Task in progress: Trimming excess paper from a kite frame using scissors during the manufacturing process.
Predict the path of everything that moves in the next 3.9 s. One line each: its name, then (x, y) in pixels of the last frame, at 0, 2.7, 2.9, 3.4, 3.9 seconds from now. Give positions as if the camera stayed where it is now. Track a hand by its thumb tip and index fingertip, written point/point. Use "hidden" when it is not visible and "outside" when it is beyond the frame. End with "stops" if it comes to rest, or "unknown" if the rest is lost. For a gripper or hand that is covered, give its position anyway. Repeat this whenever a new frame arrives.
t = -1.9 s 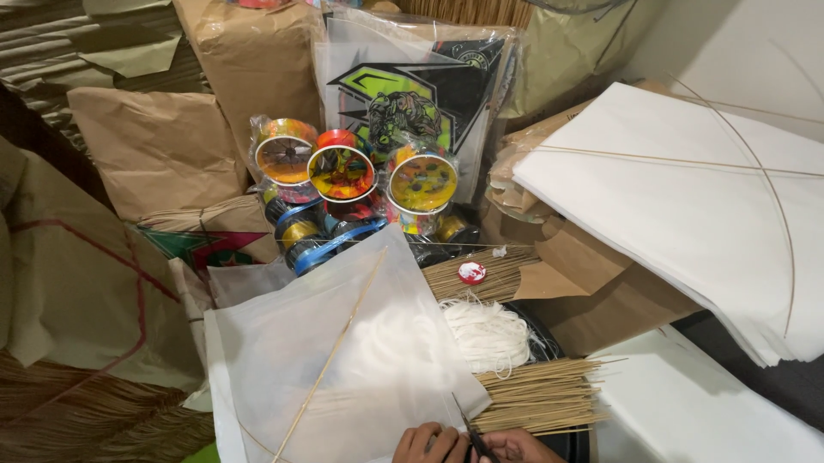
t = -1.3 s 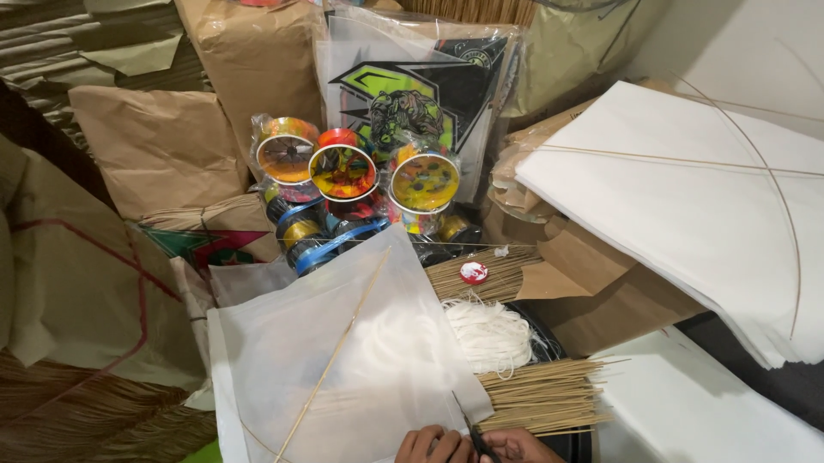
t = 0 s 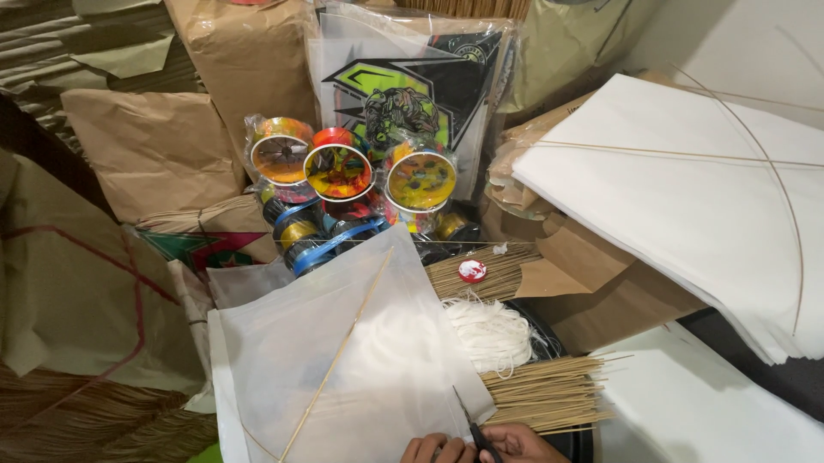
left hand: (482, 449)/(474, 452) (472, 417)/(479, 408) (476, 384)/(491, 371) (481, 382)/(484, 383) (492, 390)/(490, 389)

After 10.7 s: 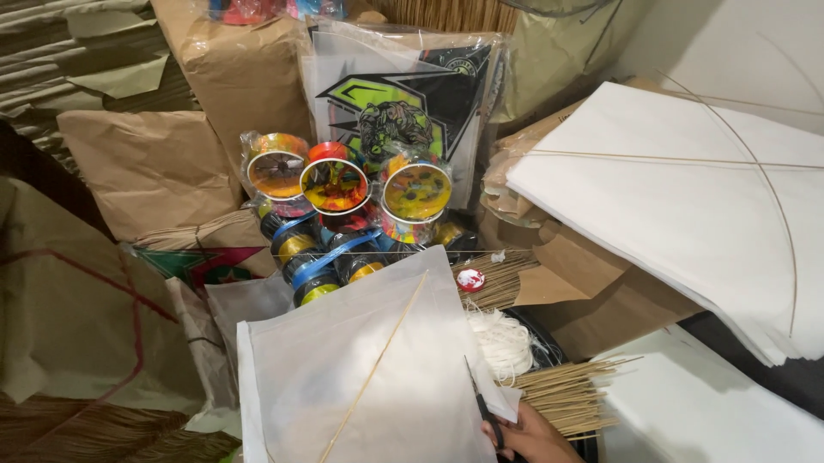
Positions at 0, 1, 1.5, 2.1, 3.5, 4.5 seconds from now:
black-handled scissors: (482, 404) (483, 399) (482, 397) (478, 395) (482, 398) (554, 419)
white paper kite with bamboo frame: hidden hidden hidden (369, 373) (381, 356) (382, 358)
right hand: (481, 423)/(492, 420) (483, 419)/(489, 403) (480, 414)/(481, 394) (477, 413)/(480, 385) (481, 410)/(491, 382) (558, 438)/(533, 437)

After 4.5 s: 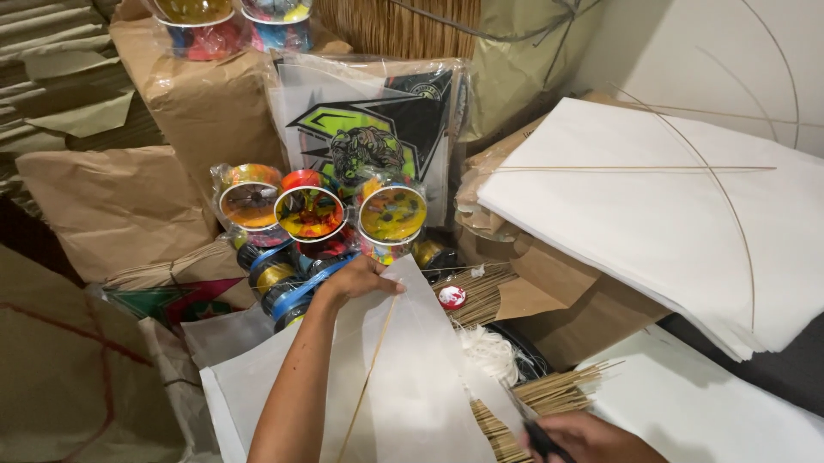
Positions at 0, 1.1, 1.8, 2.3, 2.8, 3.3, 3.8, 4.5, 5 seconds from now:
black-handled scissors: (533, 430) (477, 388) (468, 379) (464, 379) (461, 376) (458, 374) (458, 372) (457, 367) (455, 366)
right hand: (537, 449)/(515, 450) (480, 405)/(473, 414) (468, 401)/(470, 407) (465, 396)/(464, 405) (464, 395)/(455, 389) (458, 395)/(451, 376) (459, 392)/(455, 368) (457, 387)/(453, 367) (455, 385)/(450, 367)

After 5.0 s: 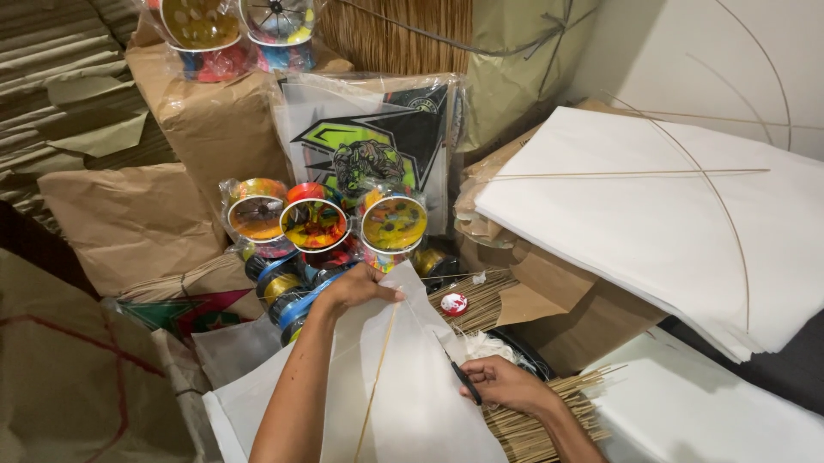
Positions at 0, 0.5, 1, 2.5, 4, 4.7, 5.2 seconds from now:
black-handled scissors: (460, 372) (457, 369) (456, 366) (452, 358) (451, 353) (448, 348) (445, 344)
left hand: (404, 298)/(375, 293) (403, 299)/(375, 293) (403, 301)/(378, 298) (406, 303)/(395, 305) (408, 306)/(394, 307) (408, 309)/(396, 308) (410, 311)/(401, 310)
right hand: (459, 391)/(455, 373) (453, 387)/(454, 387) (451, 385)/(453, 387) (448, 376)/(446, 377) (446, 371)/(449, 373) (444, 364)/(442, 363) (440, 360)/(440, 363)

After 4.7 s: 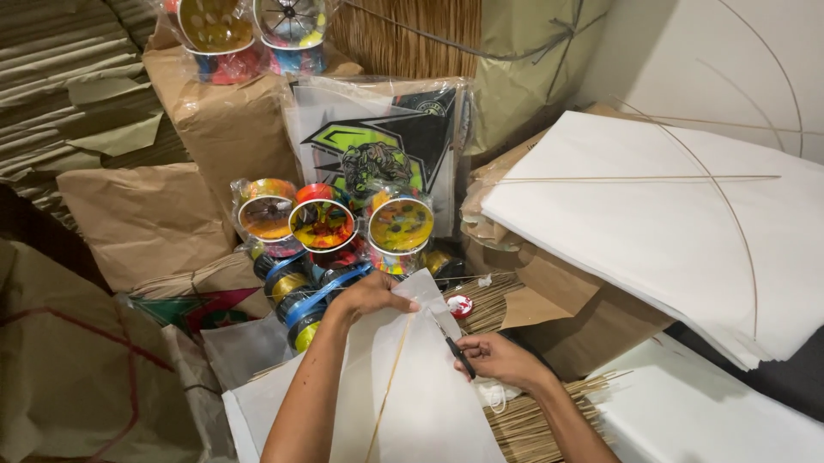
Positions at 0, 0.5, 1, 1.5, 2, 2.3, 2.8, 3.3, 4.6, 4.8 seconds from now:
black-handled scissors: (455, 349) (451, 345) (450, 342) (449, 337) (449, 334) (448, 332) (447, 329) (445, 326) (444, 317) (446, 316)
left hand: (416, 309)/(403, 308) (418, 311)/(409, 310) (418, 310)/(409, 310) (420, 312)/(411, 311) (422, 313)/(407, 313) (421, 313)/(417, 310) (423, 313)/(419, 310) (426, 315)/(421, 311) stops
right hand: (451, 365)/(449, 364) (447, 361)/(447, 363) (446, 356)/(444, 358) (443, 352)/(440, 353) (444, 351)/(442, 349) (444, 349)/(438, 344) (444, 347)/(436, 338) (444, 344)/(434, 336) (447, 335)/(435, 325) (450, 327)/(435, 326)

